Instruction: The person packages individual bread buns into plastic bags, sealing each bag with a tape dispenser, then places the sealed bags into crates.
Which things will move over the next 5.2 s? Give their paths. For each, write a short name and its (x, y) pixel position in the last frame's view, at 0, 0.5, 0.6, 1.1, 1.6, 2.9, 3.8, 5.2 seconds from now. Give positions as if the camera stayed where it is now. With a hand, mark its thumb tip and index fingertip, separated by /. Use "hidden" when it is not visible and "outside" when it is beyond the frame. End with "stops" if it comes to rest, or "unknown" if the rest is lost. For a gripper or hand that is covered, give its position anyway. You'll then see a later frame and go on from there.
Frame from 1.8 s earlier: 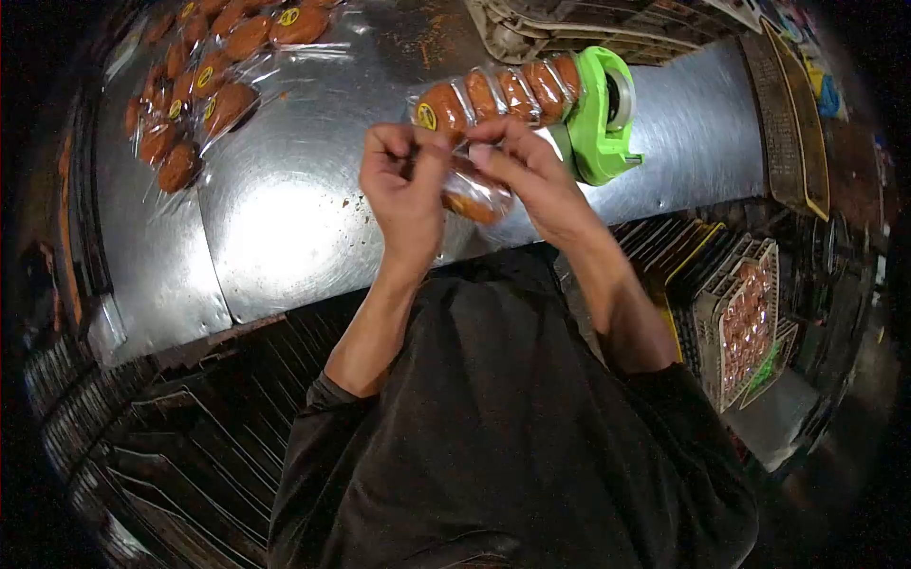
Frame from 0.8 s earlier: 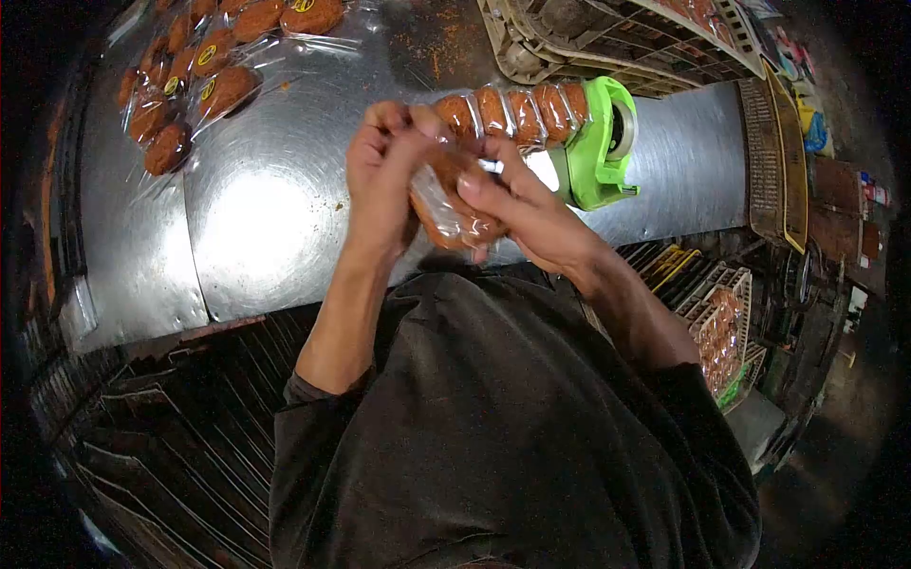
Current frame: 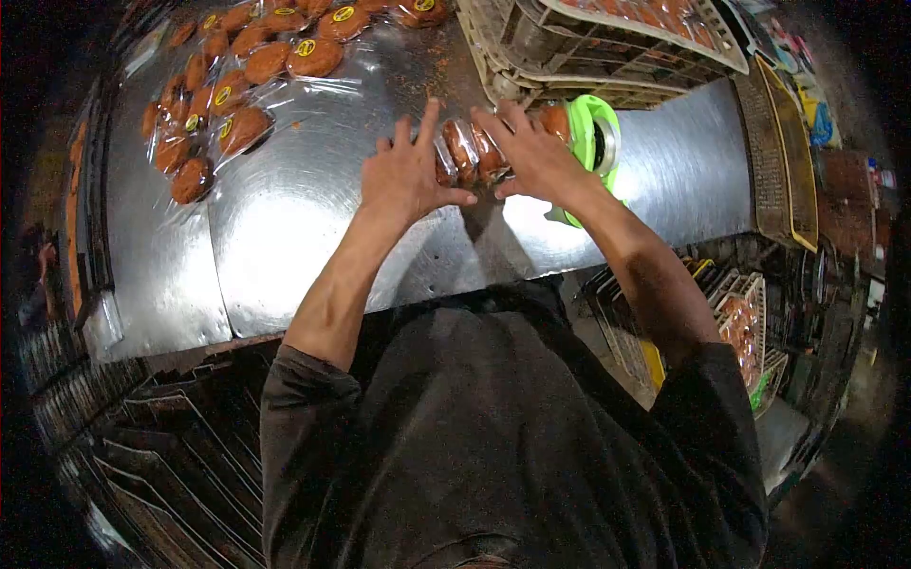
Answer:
bagged bun: (424, 159) hidden hidden outside outside outside hidden hidden
row of bagged buns: (474, 149) hidden hidden outside outside outside outside hidden

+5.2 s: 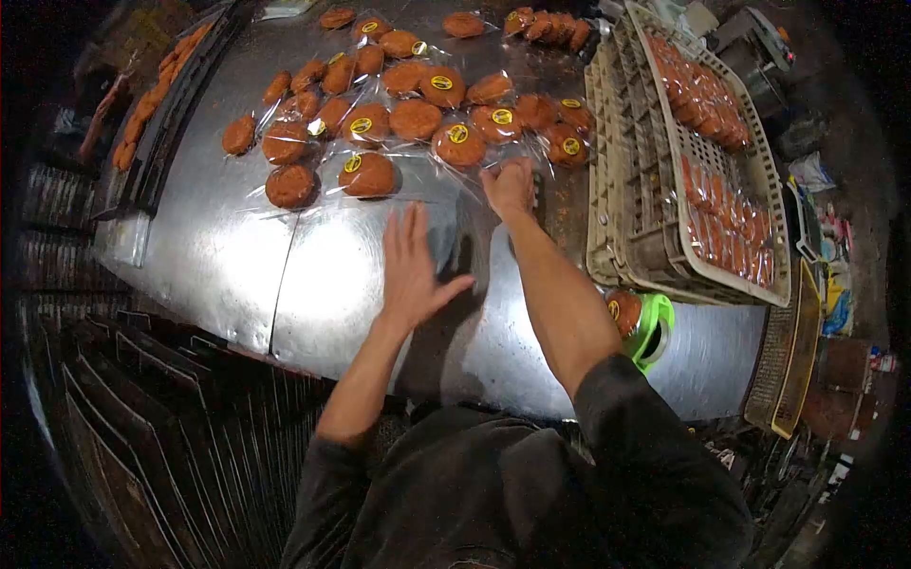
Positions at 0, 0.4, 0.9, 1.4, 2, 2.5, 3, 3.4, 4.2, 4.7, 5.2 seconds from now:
bagged bun with yellow sticker: (460, 144) (535, 188) (545, 346) (677, 427) (672, 453) (554, 426) (553, 395) (591, 396) (501, 401) (451, 382) (541, 363)
left hand: (459, 269)/(420, 210) (544, 198)/(536, 173) (517, 308)/(531, 289) (685, 384)/(676, 383) (692, 439)/(685, 426) (570, 407)/(564, 397) (549, 399)/(544, 384) (583, 368)/(562, 368) (488, 374)/(474, 382) (430, 355)/(421, 358) (645, 342)/(674, 322)
right hand: (478, 167)/(504, 160) (546, 208)/(582, 184) (572, 321)/(584, 305) (719, 400)/(710, 393) (711, 417)/(701, 412) (559, 425)/(569, 384) (564, 399)/(568, 399) (652, 383)/(660, 379) (671, 374)/(669, 373) (666, 368)/(666, 363) (647, 372)/(658, 362)

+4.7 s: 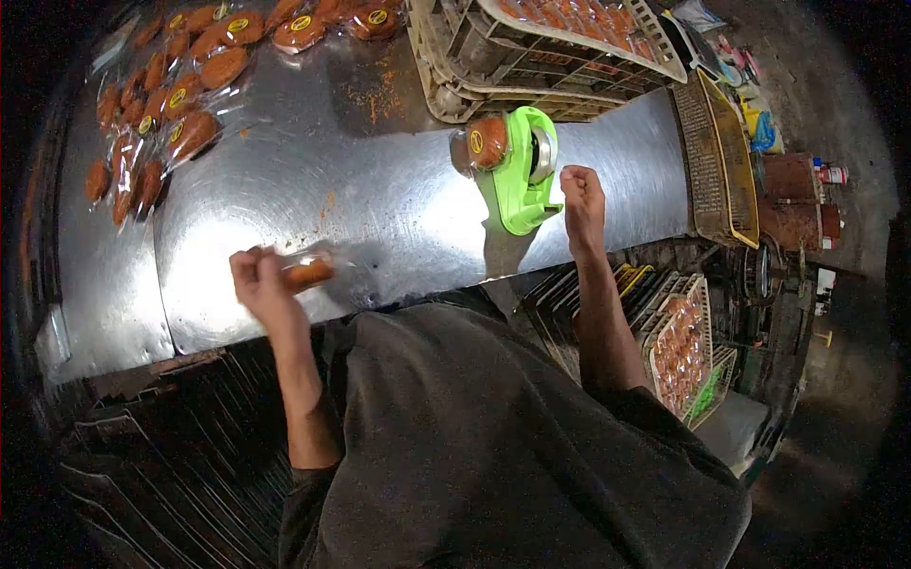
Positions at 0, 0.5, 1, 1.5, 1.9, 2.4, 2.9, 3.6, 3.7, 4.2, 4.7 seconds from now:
bagged bun with yellow sticker: (303, 272) (378, 216) (452, 170) (466, 187) (476, 200) (472, 192) (447, 175) (452, 183) (452, 183) (454, 181) (469, 195)
left hand: (269, 252)/(260, 258) (520, 150)/(548, 121) (522, 166)/(541, 124) (518, 166)/(541, 123) (518, 171)/(544, 125) (519, 172)/(535, 128) (516, 179)/(544, 129) (516, 186)/(541, 130) (517, 187)/(542, 132) (517, 186)/(540, 129) (517, 171)/(539, 124)
right hand: (562, 172)/(564, 172) (542, 185)/(553, 173) (545, 166)/(549, 167) (565, 160)/(570, 141) (552, 160)/(551, 153) (547, 168)/(549, 158) (544, 166)/(546, 162) (544, 164)/(545, 164) (546, 165)/(547, 164) (545, 170)/(551, 162) (554, 164)/(555, 157)

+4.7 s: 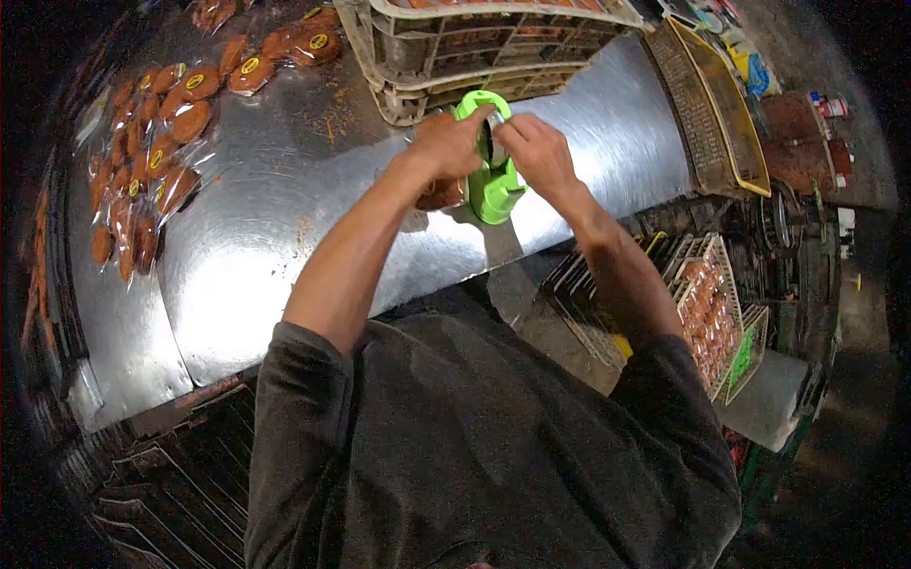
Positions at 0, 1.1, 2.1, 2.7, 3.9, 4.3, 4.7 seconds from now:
bagged bun with yellow sticker: (440, 192) (356, 261) (370, 203) (418, 134) stops
bagged bun with yellow sticker: (175, 189) (175, 189) (175, 189) (177, 186) (373, 210) (361, 248) (317, 199)
left hand: (473, 158)/(488, 106) (336, 222)/(311, 184) (320, 182)/(315, 166) (192, 201)/(164, 166) (307, 186)/(331, 156) (298, 195)/(271, 178) (280, 166)/(299, 170)
right hand: (506, 142)/(503, 135) (520, 167)/(524, 183) (368, 190)/(377, 171) (362, 147)/(367, 133) (446, 167)/(448, 171) (407, 158)/(390, 160) (300, 189)/(299, 150)

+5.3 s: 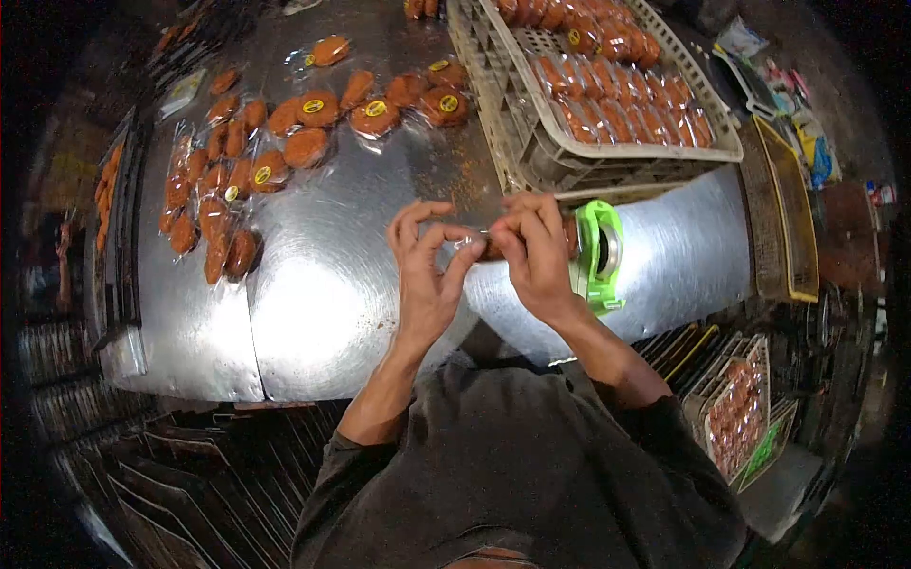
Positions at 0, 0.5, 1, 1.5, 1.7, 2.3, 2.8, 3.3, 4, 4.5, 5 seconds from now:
bagged bun with yellow sticker: (487, 245) (531, 311) (537, 310) (479, 284) (527, 231) (512, 229) stops
bagged bun with yellow sticker: (306, 147) (306, 147) (306, 147) (306, 147) (306, 147) (421, 238) (501, 330) (517, 354) (504, 338) (480, 312) (520, 287)
left hand: (472, 240)/(458, 229) (524, 280)/(505, 274) (523, 279)/(508, 274) (473, 281)/(464, 254) (533, 225)/(506, 211) (420, 251)/(384, 226) (498, 313)/(492, 304) (501, 333)/(495, 338) (495, 335)/(485, 321) (454, 294)/(450, 283) (515, 283)/(500, 287)
right hand: (498, 230)/(501, 221) (608, 285)/(610, 290) (556, 319)/(561, 313) (506, 278)/(514, 261) (574, 246)/(578, 234) (448, 279)/(451, 229) (520, 303)/(516, 306) (606, 313)/(586, 315) (558, 318)/(552, 306) (470, 311)/(469, 288) (545, 279)/(552, 272)

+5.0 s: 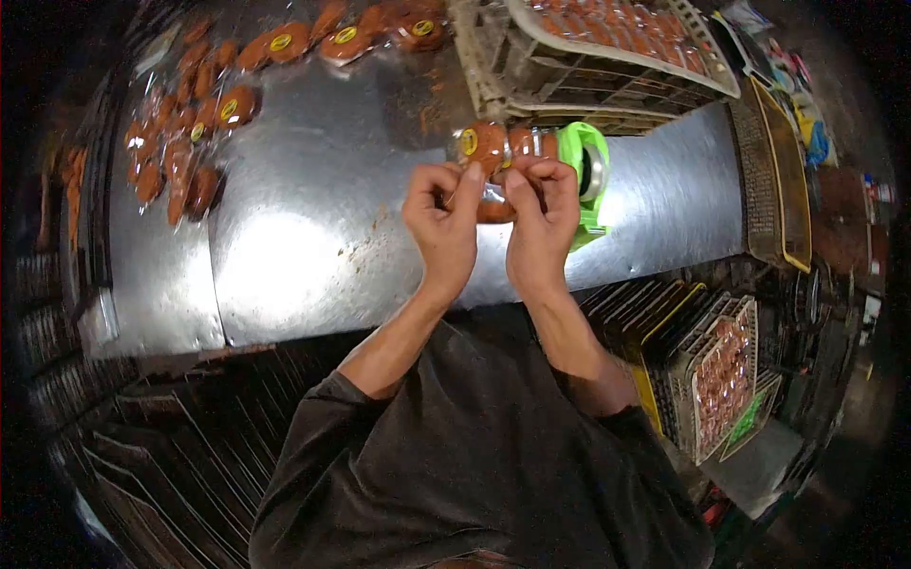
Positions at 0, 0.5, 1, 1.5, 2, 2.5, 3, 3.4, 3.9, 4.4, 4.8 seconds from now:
bagged bun with yellow sticker: (492, 203) (499, 233) (486, 246) (460, 153) (438, 148) stops
bagged bun: (178, 196) (178, 196) (178, 196) (178, 196) (246, 165) (449, 225) (527, 297) (466, 273) (462, 200) (520, 219) (512, 242)
bagged bun: (202, 191) (202, 191) (202, 191) (202, 191) (277, 151) (390, 117) stops
left hand: (482, 182)/(464, 186) (494, 202)/(471, 206) (470, 222)/(445, 229) (437, 124)/(405, 105) (236, 157)/(226, 152) (394, 184)/(410, 178) (531, 255)/(507, 221) (467, 238)/(459, 225) (462, 184)/(449, 187) (492, 180)/(469, 190) (496, 202)/(473, 202)
right hand: (517, 177)/(526, 171) (602, 246)/(602, 257) (483, 236)/(496, 207) (542, 158)/(554, 149) (413, 180)/(429, 152) (485, 184)/(485, 184) (576, 233)/(569, 226) (474, 264)/(481, 228) (473, 177)/(483, 176) (602, 202)/(601, 211) (524, 241)/(528, 240)

